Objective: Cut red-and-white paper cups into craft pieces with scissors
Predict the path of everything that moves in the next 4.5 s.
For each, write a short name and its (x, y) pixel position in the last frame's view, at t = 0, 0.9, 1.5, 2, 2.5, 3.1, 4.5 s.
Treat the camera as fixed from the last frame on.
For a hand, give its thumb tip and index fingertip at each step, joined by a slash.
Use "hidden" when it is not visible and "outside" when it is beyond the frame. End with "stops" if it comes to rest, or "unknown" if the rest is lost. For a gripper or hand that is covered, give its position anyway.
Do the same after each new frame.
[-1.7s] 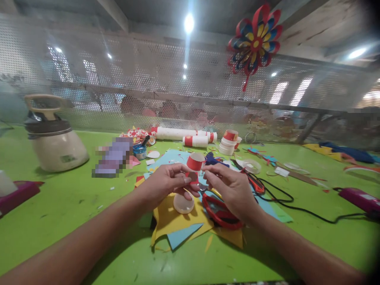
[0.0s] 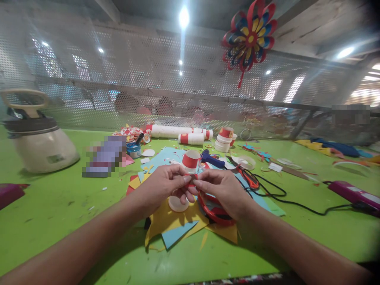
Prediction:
right hand: (193, 183)/(197, 187) (193, 183)/(197, 187) (194, 179)/(197, 189) (195, 179)/(198, 188) (195, 179)/(198, 188) (197, 175)/(201, 185) (196, 172)/(196, 183)

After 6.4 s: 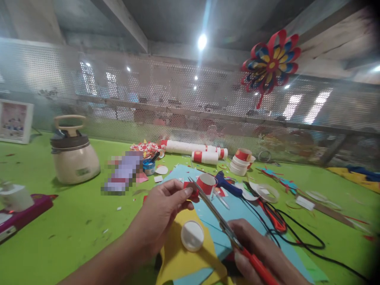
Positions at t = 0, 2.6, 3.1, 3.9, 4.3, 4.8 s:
large scissors with red and yellow handles: hidden hidden (229, 237) (251, 246) (250, 247) (248, 246)
small red paper cup piece: (192, 190) (193, 192) (193, 193) (198, 209) stops
left hand: (197, 188)/(189, 196) (198, 191)/(195, 198) (199, 192)/(194, 198) (202, 212)/(196, 212) stops

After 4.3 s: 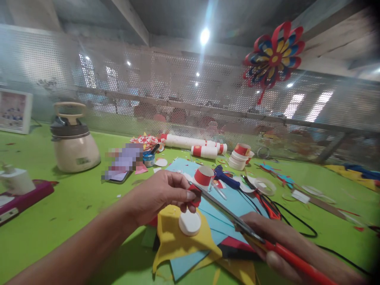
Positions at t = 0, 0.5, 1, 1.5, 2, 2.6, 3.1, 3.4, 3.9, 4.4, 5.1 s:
large scissors with red and yellow handles: (245, 230) (244, 230) (243, 230) (245, 231) (243, 230) (242, 230) (242, 229) (249, 212) (219, 220) (236, 199) (243, 196)
small red paper cup piece: (195, 195) (194, 194) (194, 195) (194, 195) (194, 195) (193, 195) (193, 194) (197, 202) (208, 243) (214, 219) (215, 206)
left hand: (199, 197)/(193, 198) (198, 196)/(192, 198) (199, 197)/(192, 198) (199, 197)/(192, 199) (199, 196)/(191, 198) (199, 196)/(192, 198) (197, 197)/(191, 198) (201, 207)/(194, 207) (213, 247)/(212, 250) (216, 224)/(217, 223) (222, 210)/(215, 219)
right hand: (262, 256)/(241, 231) (259, 260)/(239, 227) (256, 255)/(239, 232) (260, 258)/(237, 233) (256, 258)/(236, 231) (250, 256)/(236, 238) (245, 252)/(237, 235) (242, 224)/(239, 212) (208, 239)/(209, 220) (221, 214)/(221, 195) (223, 206)/(228, 195)

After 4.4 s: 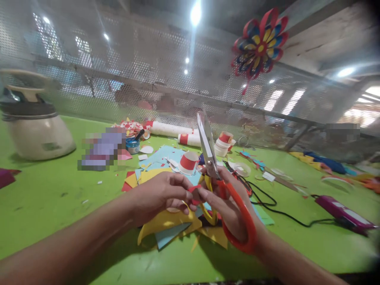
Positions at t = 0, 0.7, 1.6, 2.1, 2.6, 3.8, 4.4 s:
large scissors with red and yellow handles: (215, 176) (220, 172) (215, 197) (215, 198) stops
small red paper cup piece: (195, 194) (196, 182) (180, 162) (181, 164) (180, 165) stops
left hand: (197, 198)/(197, 197) (202, 185)/(196, 193) (184, 165)/(184, 171) (186, 167)/(179, 174) (185, 167)/(178, 176) (183, 171)/(175, 178) (182, 172)/(175, 179)
right hand: (201, 189)/(202, 173) (203, 181)/(208, 172) (228, 218)/(209, 205) (229, 220)/(213, 214) (226, 222)/(211, 209) (220, 228)/(210, 197) (220, 227)/(211, 206)

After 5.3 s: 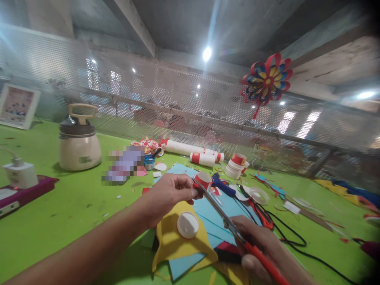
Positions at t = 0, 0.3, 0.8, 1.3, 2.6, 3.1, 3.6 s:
right hand: (242, 260)/(231, 241) (242, 259)/(227, 238) (243, 255)/(227, 234) (246, 254)/(226, 234) (242, 254)/(227, 238) (241, 251)/(225, 236) (239, 253)/(225, 238)

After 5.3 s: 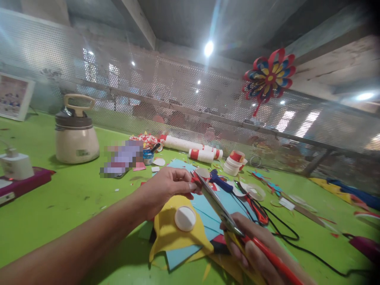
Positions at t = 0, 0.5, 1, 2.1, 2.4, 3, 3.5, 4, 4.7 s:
large scissors with red and yellow handles: (232, 226) (232, 225) (230, 226) (229, 225) (228, 225) (229, 225) (237, 213) (216, 205) hidden
small red paper cup piece: (197, 182) (196, 183) (196, 182) (196, 182) (196, 182) (195, 184) (199, 195) (204, 224) (216, 207)
left hand: (203, 187)/(195, 190) (203, 188)/(194, 190) (200, 188)/(195, 194) (203, 187)/(194, 194) (202, 187)/(193, 193) (200, 188)/(195, 193) (207, 199)/(196, 202) (213, 235)/(214, 243) (205, 208)/(219, 222)
right hand: (247, 242)/(227, 237) (250, 237)/(223, 230) (249, 248)/(222, 225) (239, 244)/(220, 230) (239, 246)/(226, 238) (233, 247)/(222, 233) (230, 221)/(227, 212) (204, 226)/(203, 204) unknown

